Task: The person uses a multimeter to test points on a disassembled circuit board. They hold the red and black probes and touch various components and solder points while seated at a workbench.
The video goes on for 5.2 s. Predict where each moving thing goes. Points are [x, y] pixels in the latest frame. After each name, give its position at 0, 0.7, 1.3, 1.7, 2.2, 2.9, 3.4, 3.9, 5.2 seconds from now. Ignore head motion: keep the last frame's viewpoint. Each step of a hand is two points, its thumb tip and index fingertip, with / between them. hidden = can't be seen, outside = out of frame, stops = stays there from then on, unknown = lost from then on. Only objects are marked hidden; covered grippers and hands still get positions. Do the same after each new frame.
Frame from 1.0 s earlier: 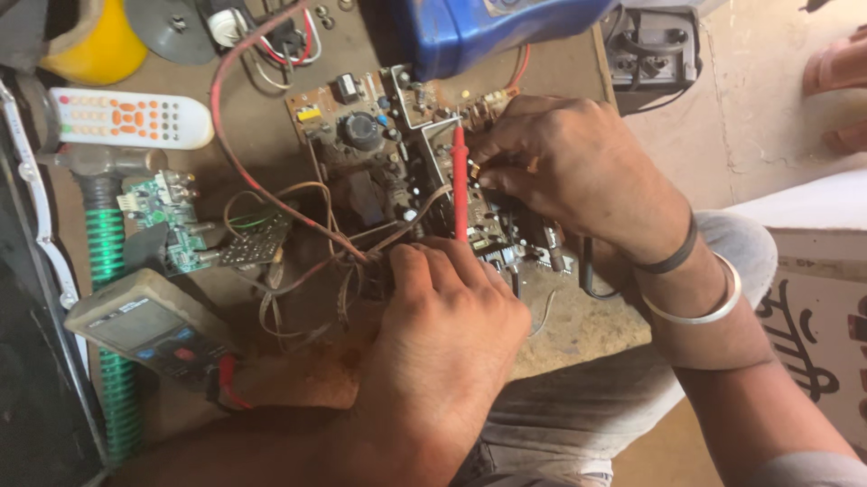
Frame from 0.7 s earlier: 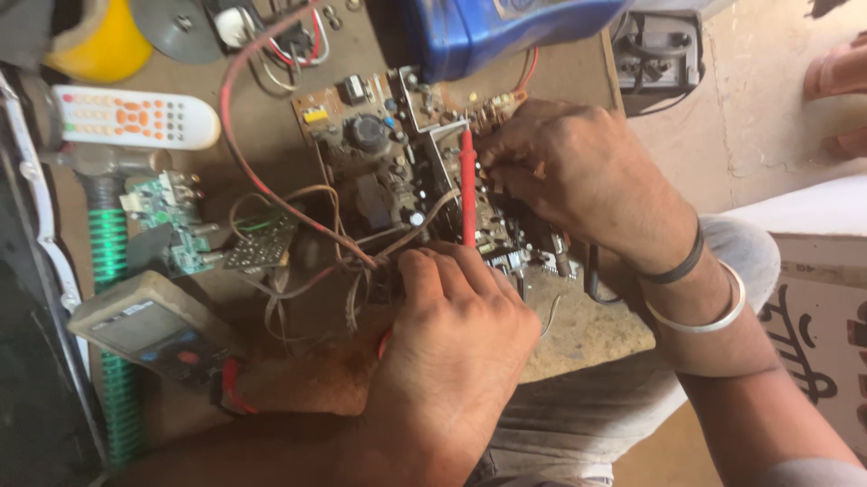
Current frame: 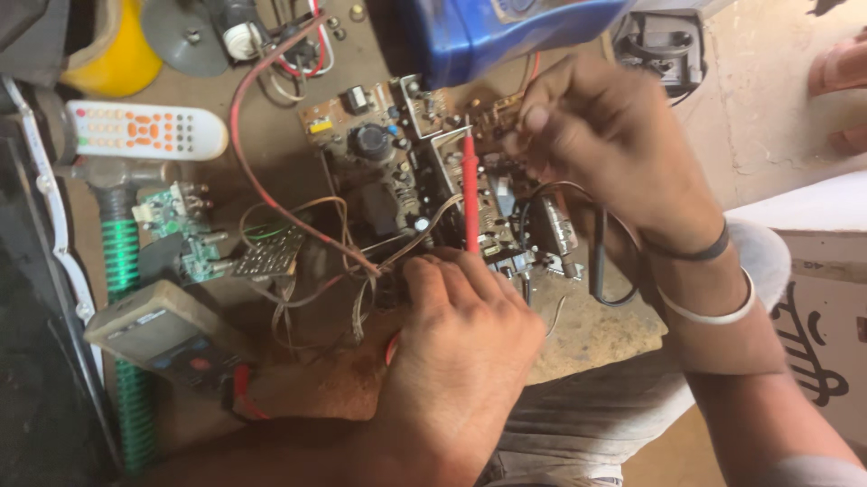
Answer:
small orange electronic component: [520, 127] [545, 113] [540, 133] [550, 140] hidden hidden hidden hidden hidden
right hand: [527, 122]/[523, 122] [558, 116]/[551, 89] [545, 146]/[545, 128] [555, 145]/[551, 140] [563, 141]/[556, 148] [526, 147]/[517, 132] [501, 149]/[492, 135] [501, 142]/[500, 135] [502, 164]/[492, 153]

